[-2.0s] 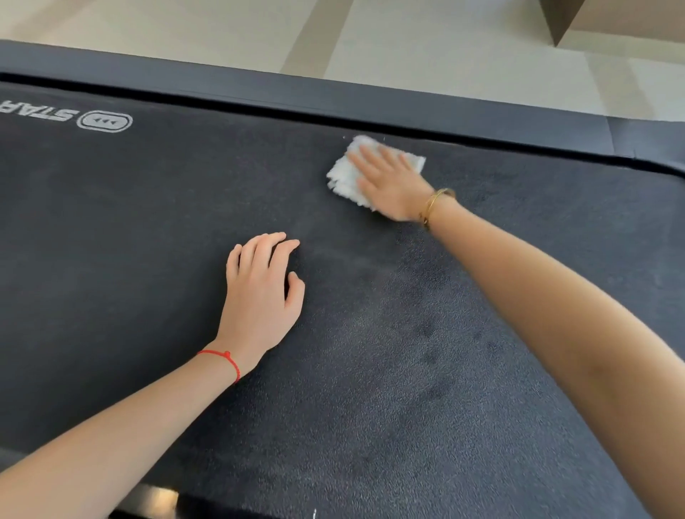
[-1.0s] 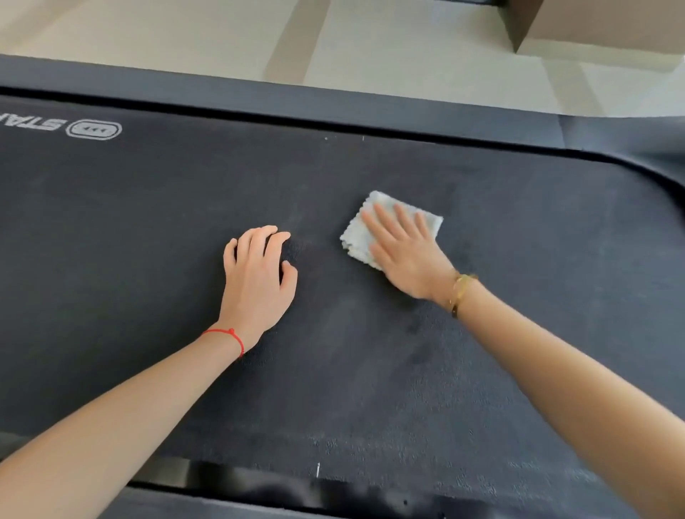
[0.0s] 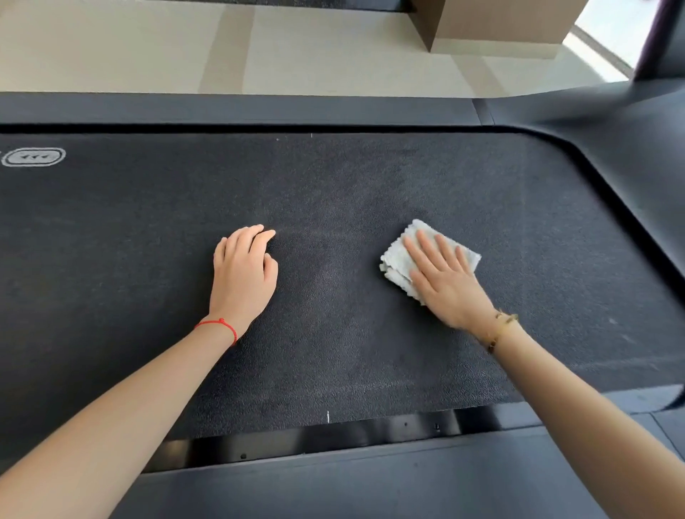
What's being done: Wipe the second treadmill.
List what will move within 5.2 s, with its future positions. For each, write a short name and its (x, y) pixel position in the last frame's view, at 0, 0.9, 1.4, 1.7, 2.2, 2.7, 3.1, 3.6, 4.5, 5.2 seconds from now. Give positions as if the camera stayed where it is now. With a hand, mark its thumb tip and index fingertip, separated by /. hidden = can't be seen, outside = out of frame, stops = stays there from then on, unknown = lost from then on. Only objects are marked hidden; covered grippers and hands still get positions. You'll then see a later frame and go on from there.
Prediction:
folded white cleaning cloth: (428, 262) (384, 367) (420, 322) (462, 224) (459, 181) (432, 176) (402, 179) (393, 147) (378, 169) (419, 205)
left hand: (263, 256)/(268, 235) (262, 257)/(266, 236) (307, 248)/(308, 228) (341, 242)/(335, 222) stops
right hand: (415, 269)/(410, 236) (372, 388)/(352, 344) (410, 338)/(392, 299) (448, 227)/(443, 200) (444, 180)/(444, 160) (420, 183)/(413, 158) (395, 188)/(390, 161) (376, 153)/(381, 132) (366, 185)/(360, 159) (412, 222)/(401, 193)

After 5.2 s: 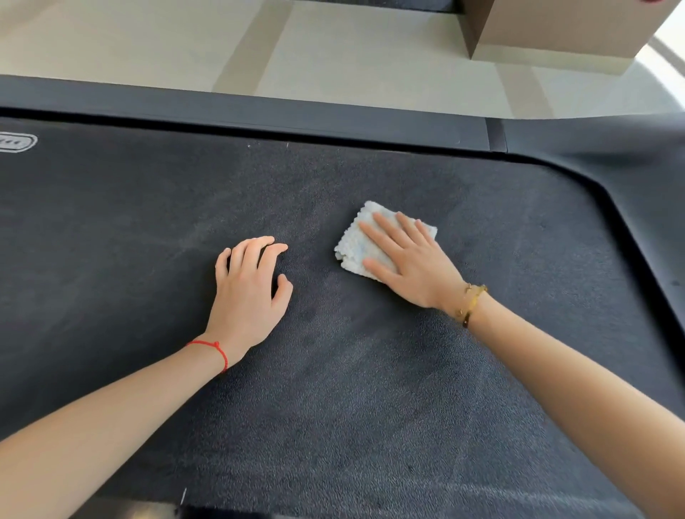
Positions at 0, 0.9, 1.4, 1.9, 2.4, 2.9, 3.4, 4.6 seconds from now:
folded white cleaning cloth: (383, 242) (428, 187) (344, 248) (337, 330) (361, 382) (472, 391) (536, 301) (514, 186)
left hand: (279, 277)/(279, 251) (279, 276)/(279, 249) (266, 287)/(267, 254) (266, 285)/(264, 255) (268, 286)/(264, 255) (288, 299)/(288, 265) (392, 295)/(391, 260) (400, 284)/(389, 254)
right hand: (370, 261)/(366, 224) (406, 192)/(414, 167) (333, 265)/(323, 230) (319, 356)/(314, 306) (337, 410)/(341, 351) (439, 402)/(452, 350) (513, 303)/(522, 270) (494, 186)/(497, 167)

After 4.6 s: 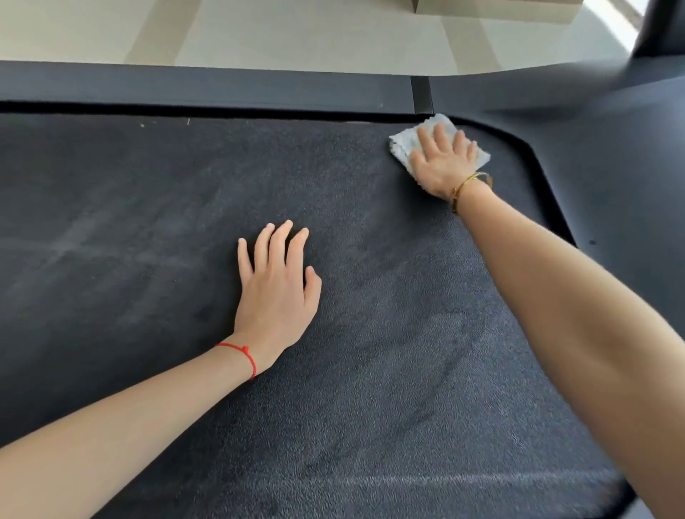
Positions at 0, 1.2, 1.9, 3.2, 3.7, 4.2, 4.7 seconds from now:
folded white cleaning cloth: (439, 150) (493, 173) (473, 308) (536, 394) (503, 336) (456, 291) (418, 229)
left hand: (307, 269)/(298, 235) (308, 268)/(299, 236) (304, 270)/(298, 236) (316, 304)/(322, 271) stops
right hand: (417, 151)/(422, 130) (470, 182)/(477, 155) (448, 322)/(453, 279) (510, 400)/(519, 349) (478, 347)/(489, 296) (438, 306)/(440, 260) (405, 239)/(402, 204)

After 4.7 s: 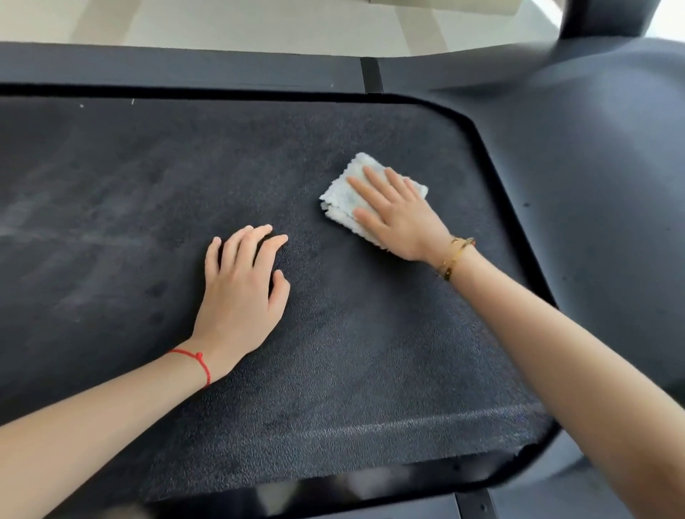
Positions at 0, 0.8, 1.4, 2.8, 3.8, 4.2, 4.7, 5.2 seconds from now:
folded white cleaning cloth: (371, 200) (407, 128) (431, 190) (394, 233) (190, 326) (268, 292) (90, 376) outside
left hand: (275, 274)/(278, 242) (278, 272)/(279, 243) (278, 273)/(279, 243) (214, 298)/(218, 260) (20, 341)/(4, 291) outside outside outside
right hand: (360, 209)/(356, 177) (390, 134)/(395, 109) (415, 200)/(415, 168) (364, 249)/(371, 209) (161, 360)/(162, 300) (235, 302)/(256, 257) (69, 403)/(74, 338) outside

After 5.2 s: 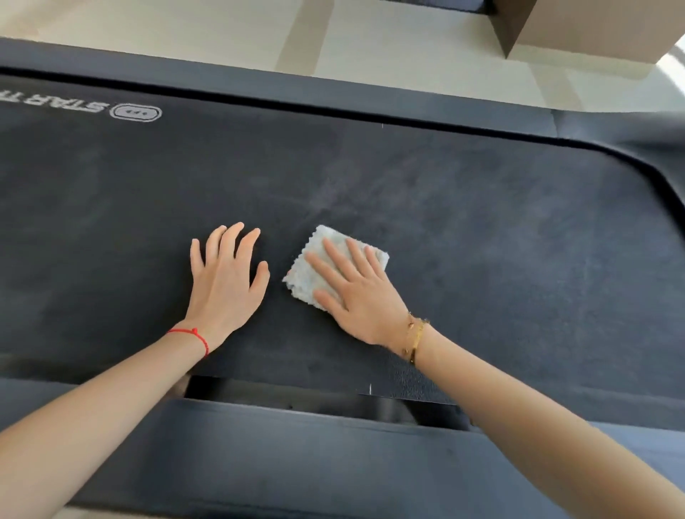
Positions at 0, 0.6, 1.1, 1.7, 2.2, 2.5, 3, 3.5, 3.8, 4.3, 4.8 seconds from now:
folded white cleaning cloth: (335, 269) (340, 245) (322, 178) (277, 184) (194, 267) (200, 262) (200, 212) (199, 187) (261, 175) (191, 159) (333, 126)
left hand: (258, 266)/(251, 234) (231, 264)/(229, 229) (170, 240)/(166, 206) (118, 222)/(117, 190) (118, 223)/(118, 193) (119, 223)/(120, 193) (117, 223)/(118, 193) (115, 221)/(119, 195) stops
right hand: (322, 288)/(315, 253) (325, 266)/(320, 232) (300, 188)/(306, 164) (257, 192)/(265, 166) (174, 290)/(179, 250) (178, 280)/(188, 240) (181, 228)/(187, 196) (175, 204)/(185, 174) (241, 187)/(251, 158) (175, 176)/(177, 150) (310, 128)/(329, 114)

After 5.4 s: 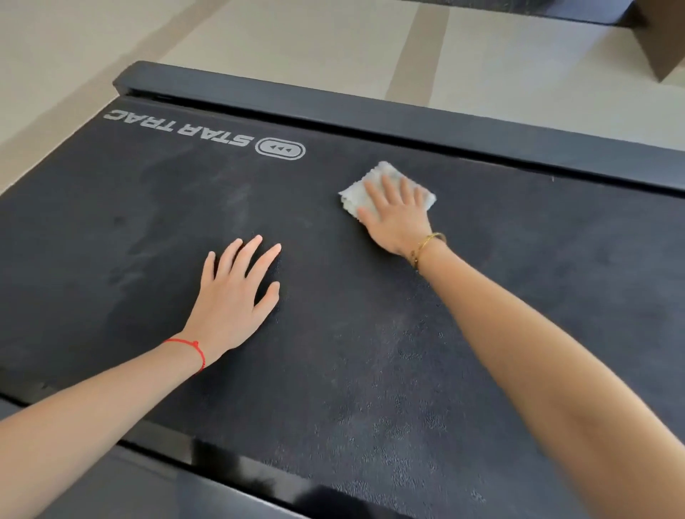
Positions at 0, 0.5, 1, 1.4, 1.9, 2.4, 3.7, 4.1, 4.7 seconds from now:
folded white cleaning cloth: (386, 196) (376, 234) (197, 281) (266, 200) (203, 313) (217, 269) (164, 212) (271, 150) (252, 141)
left hand: (272, 281)/(271, 247) (190, 265)/(186, 226) (144, 244)/(145, 209) (136, 236)/(143, 204) (135, 237)/(145, 207) (116, 244)/(129, 214) (89, 203)/(91, 178) (99, 205)/(103, 182) (97, 205)/(102, 181)
right hand: (364, 208)/(370, 183) (360, 246)/(360, 212) (181, 304)/(173, 266) (243, 208)/(256, 182) (182, 332)/(199, 289) (193, 275)/(214, 242) (147, 230)/(153, 198) (246, 154)/(265, 135) (232, 144)/(247, 126)

